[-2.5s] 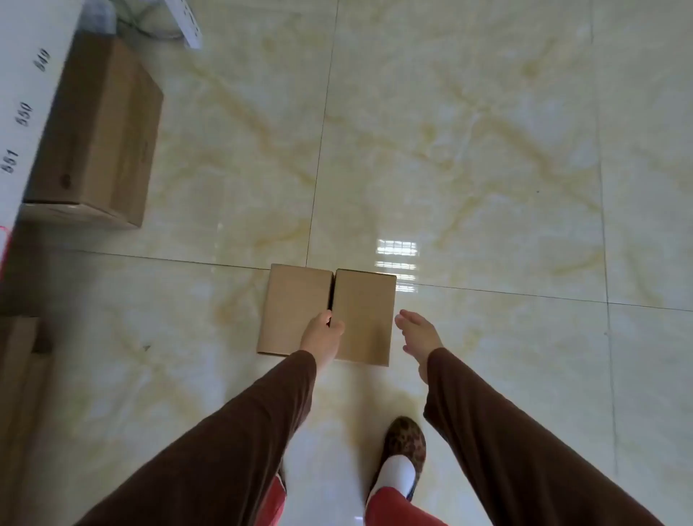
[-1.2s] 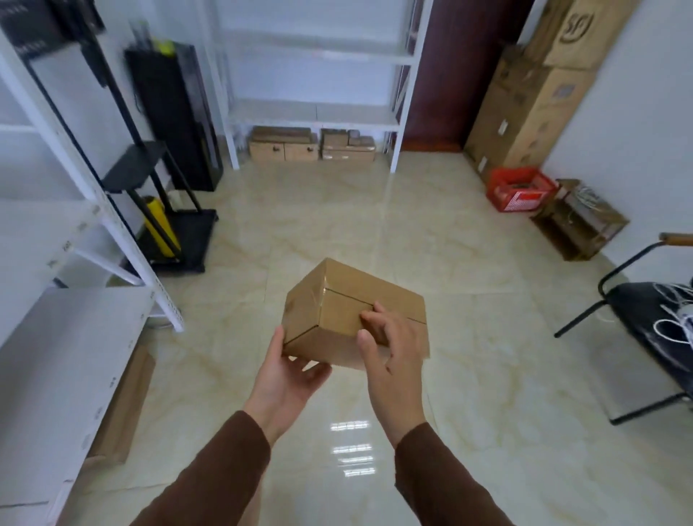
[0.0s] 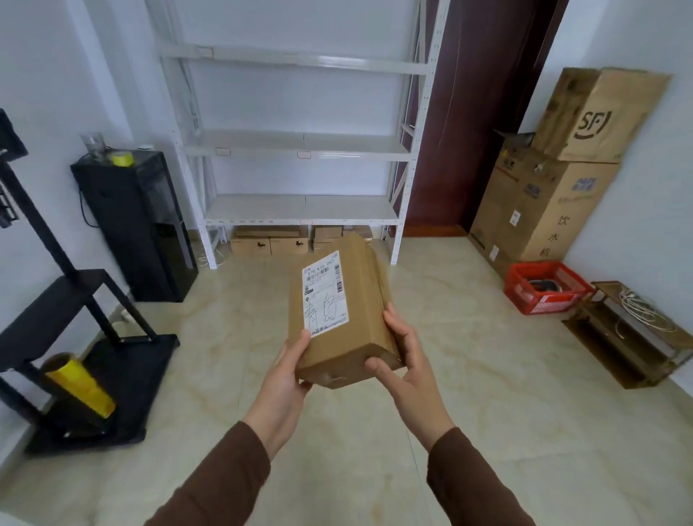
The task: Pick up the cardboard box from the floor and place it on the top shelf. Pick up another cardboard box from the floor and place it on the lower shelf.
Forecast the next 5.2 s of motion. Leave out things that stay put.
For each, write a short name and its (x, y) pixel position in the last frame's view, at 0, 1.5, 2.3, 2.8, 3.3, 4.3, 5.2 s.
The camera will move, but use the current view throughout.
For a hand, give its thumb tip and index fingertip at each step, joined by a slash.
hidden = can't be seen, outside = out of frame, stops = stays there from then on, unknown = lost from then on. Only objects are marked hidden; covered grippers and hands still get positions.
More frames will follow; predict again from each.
small brown cardboard box with white shipping label: (344, 311) (262, 114) (214, 22) (207, 20) (210, 32) hidden hidden
left hand: (308, 329)/(323, 320) (254, 126)/(247, 123) (208, 38)/(202, 29) (201, 21)/(195, 14) (204, 28)/(200, 25) (141, 71)/(132, 70) (174, 201)/(169, 207)
right hand: (366, 357)/(383, 312) (275, 120)/(277, 117) (223, 44)/(232, 30) (216, 25)/(220, 15) (217, 30)/(223, 26) (153, 69)/(145, 66) (160, 193)/(152, 200)

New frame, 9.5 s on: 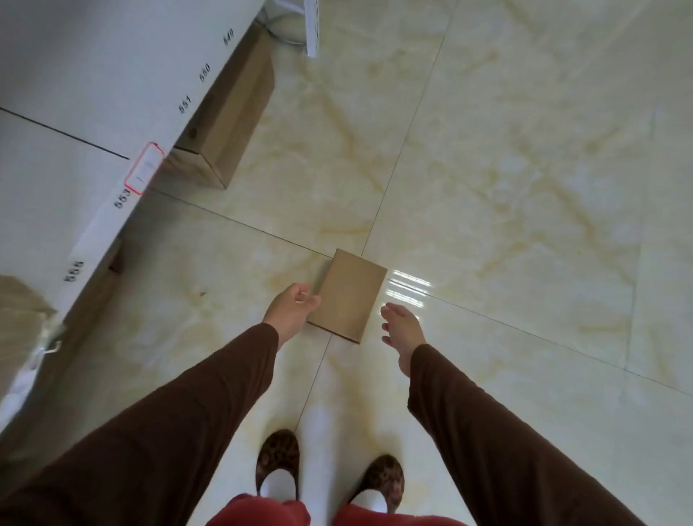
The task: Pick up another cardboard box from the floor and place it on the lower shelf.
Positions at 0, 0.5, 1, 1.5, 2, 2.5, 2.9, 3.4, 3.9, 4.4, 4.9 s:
small brown cardboard box with white shipping label: (348, 295) (352, 291) (529, 123) hidden hidden hidden hidden hidden outside outside outside
left hand: (318, 297)/(312, 290) (331, 295)/(327, 285) (488, 112)/(481, 75) unknown
right hand: (383, 311)/(383, 307) (370, 312)/(366, 303) (633, 160)/(632, 141) unknown

